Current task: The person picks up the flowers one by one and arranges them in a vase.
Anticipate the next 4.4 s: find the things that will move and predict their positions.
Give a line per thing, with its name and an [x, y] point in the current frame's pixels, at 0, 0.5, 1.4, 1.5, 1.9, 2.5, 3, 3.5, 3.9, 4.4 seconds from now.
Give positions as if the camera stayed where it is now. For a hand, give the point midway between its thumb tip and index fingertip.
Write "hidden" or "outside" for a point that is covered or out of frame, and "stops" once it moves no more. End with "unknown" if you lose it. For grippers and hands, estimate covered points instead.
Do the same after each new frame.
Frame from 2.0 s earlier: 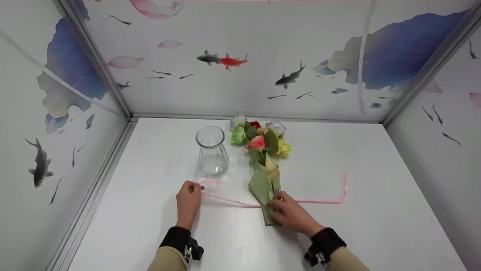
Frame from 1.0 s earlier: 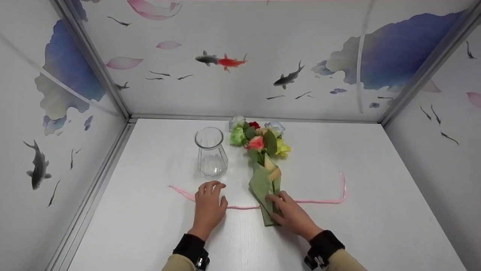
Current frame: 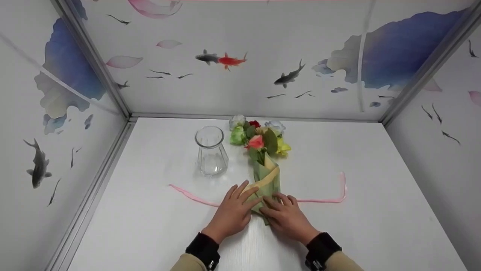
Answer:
left hand: [259, 203] [255, 212] [255, 213] [255, 213] [254, 213] [254, 214] [248, 213] [240, 215] [234, 215] [243, 206]
right hand: [267, 213] [267, 214] [272, 204] [275, 202] [281, 197] [289, 201] [296, 200] [303, 200] [309, 199] [309, 199]

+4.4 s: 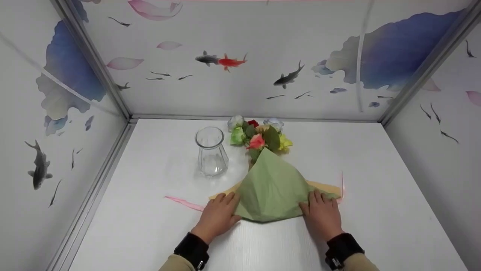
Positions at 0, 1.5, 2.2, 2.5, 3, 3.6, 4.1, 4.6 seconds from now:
green and tan wrapping paper: [272, 190] [273, 193] [273, 198] [274, 200] stops
right hand: [309, 199] [301, 173] [310, 184] [308, 194] [306, 200] [306, 201] [309, 201] [312, 200]

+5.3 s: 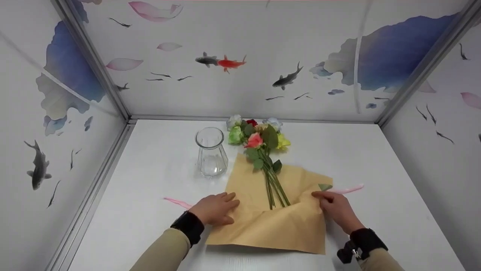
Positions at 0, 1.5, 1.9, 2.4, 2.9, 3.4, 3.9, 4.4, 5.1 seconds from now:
left hand: [238, 212] [243, 210] [242, 211] [242, 210] [239, 204] [209, 167] [213, 150] [215, 148] [216, 145]
right hand: [319, 197] [322, 200] [324, 200] [324, 201] [324, 201] [323, 193] [306, 185] [296, 183] [289, 182]

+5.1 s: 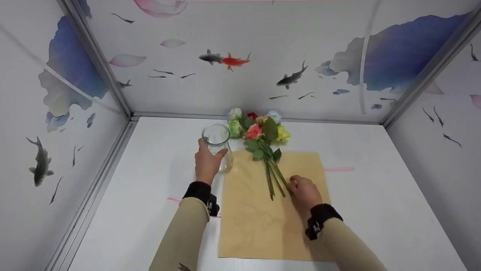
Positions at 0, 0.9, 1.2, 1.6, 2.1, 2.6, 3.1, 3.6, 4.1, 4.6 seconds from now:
light green rose: [236, 129] [236, 128] [235, 130] [231, 135] [237, 129] [242, 118] [255, 99] [290, 79] [339, 81] [387, 124]
right hand: [292, 183] [290, 187] [291, 188] [293, 187] [295, 187] [295, 187] [295, 183] [291, 178] [285, 175] [277, 175]

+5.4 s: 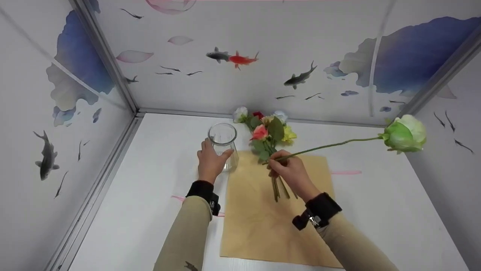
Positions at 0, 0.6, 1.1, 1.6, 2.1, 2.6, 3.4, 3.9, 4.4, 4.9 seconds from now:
light green rose: [404, 135] [376, 87] [358, 85] [332, 89] [325, 102] [318, 93] [302, 96] [258, 115] [254, 103] [259, 102]
right hand: [272, 162] [252, 140] [240, 130] [233, 135] [233, 136] [235, 134] [236, 130] [236, 129] [239, 123] [241, 119]

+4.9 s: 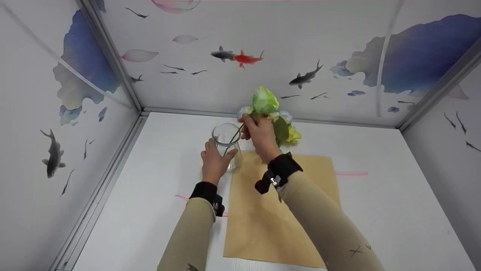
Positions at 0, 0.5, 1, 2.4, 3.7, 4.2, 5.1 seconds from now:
light green rose: [264, 102] [263, 93] [256, 84] stops
coral pink rose: [266, 132] [266, 132] hidden [264, 133] [270, 122] [288, 105] [342, 121]
right hand: [245, 119] [247, 118] [262, 125] [291, 174] [296, 172] [294, 162] [288, 155]

